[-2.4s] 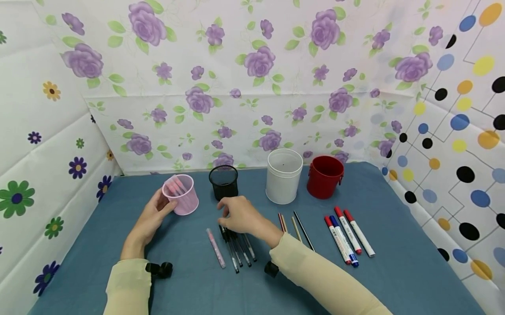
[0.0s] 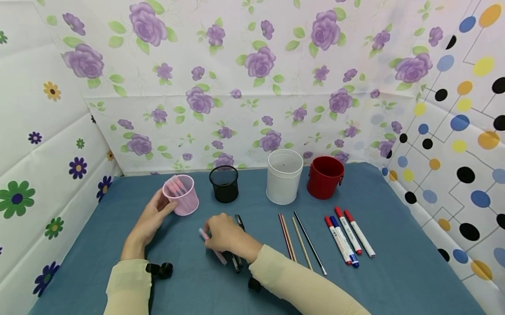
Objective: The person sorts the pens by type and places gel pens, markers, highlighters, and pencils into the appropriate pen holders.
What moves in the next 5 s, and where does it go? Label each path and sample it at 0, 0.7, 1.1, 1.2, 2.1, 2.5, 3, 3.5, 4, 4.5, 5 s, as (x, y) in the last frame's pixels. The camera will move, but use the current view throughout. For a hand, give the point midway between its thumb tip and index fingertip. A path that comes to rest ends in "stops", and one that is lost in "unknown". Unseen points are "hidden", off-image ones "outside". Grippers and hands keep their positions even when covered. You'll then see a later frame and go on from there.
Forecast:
pink highlighter: (212, 247) (210, 224) (210, 206) (209, 203) (198, 172) (193, 170) (185, 170) (186, 174) (185, 179) (179, 188) (179, 188)
right hand: (204, 236) (203, 213) (204, 197) (204, 194) (195, 163) (190, 162) (183, 163) (184, 168) (183, 173) (187, 172) (204, 165)

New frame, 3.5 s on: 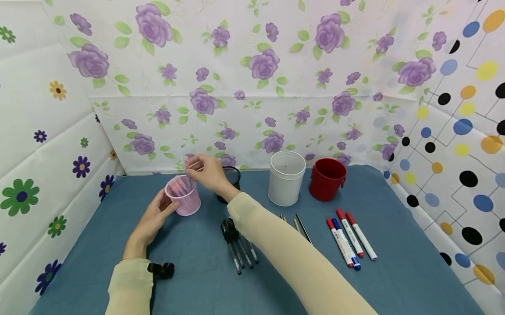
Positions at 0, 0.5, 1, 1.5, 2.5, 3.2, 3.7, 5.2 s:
pink highlighter: (189, 174) (188, 180) (182, 187) stops
left hand: (176, 191) (176, 190) (176, 190) (174, 190) (168, 182) (172, 174) (185, 174) (219, 174)
right hand: (187, 169) (186, 173) (190, 172) (208, 165) (253, 179) (265, 184) (267, 184) (268, 186)

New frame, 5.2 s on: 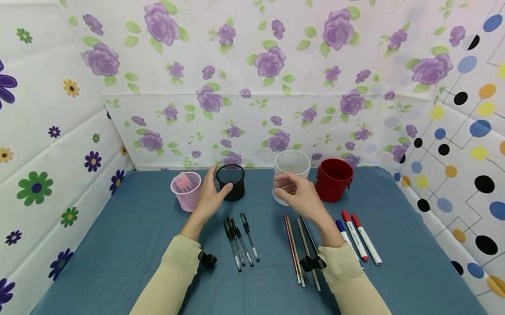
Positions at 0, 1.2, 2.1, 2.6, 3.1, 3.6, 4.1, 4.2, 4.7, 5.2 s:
black gel pen: (232, 245) (232, 245) (232, 245) (232, 245) (232, 245) (231, 244) (231, 244) (231, 243) (236, 233) (249, 213)
right hand: (271, 185) (270, 188) (260, 197) (245, 216) (229, 234) (230, 242) (229, 242) (230, 242) (234, 232) (246, 212)

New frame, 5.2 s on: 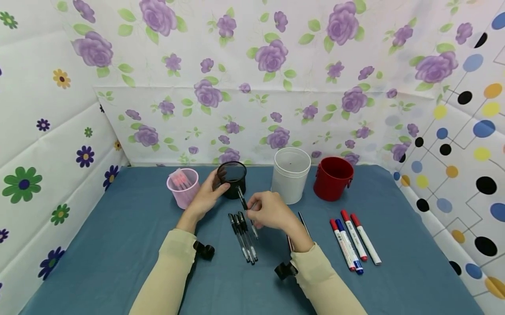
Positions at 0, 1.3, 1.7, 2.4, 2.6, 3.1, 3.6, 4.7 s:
black gel pen: (248, 213) (261, 183) (260, 171) (252, 155) (247, 149) (239, 149) (238, 157) (238, 164)
right hand: (244, 211) (258, 184) (257, 172) (249, 156) (245, 151) (238, 151) (237, 157) (237, 163)

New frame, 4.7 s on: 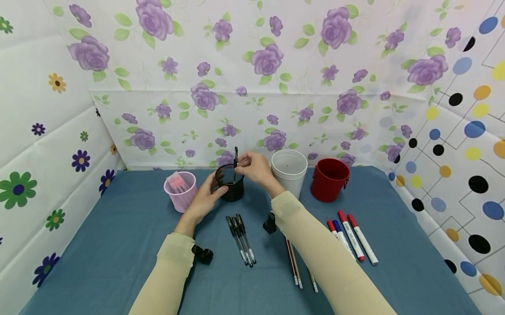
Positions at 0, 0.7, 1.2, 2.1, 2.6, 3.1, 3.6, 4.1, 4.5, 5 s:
black gel pen: (236, 241) (236, 241) (236, 241) (236, 241) (236, 241) (235, 241) (234, 244) (236, 236) (238, 223) (245, 203)
right hand: (234, 165) (235, 166) (238, 180) (236, 224) (233, 231) (232, 239) (232, 245) (232, 234) (235, 221) (242, 202)

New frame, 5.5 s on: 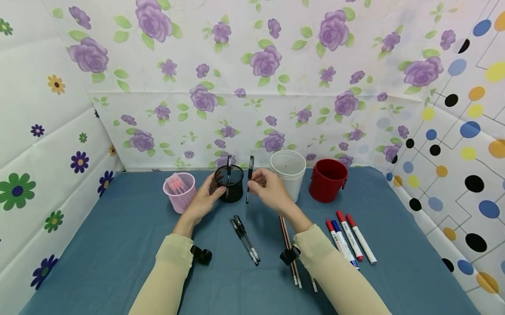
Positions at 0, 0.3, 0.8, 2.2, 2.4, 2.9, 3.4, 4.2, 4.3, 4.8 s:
black gel pen: (249, 179) (250, 171) (249, 166) (240, 155) (240, 158) (239, 161) (231, 173) stops
right hand: (247, 181) (247, 173) (246, 167) (238, 157) (238, 159) (237, 163) (236, 164) (234, 167) (235, 168) (245, 177)

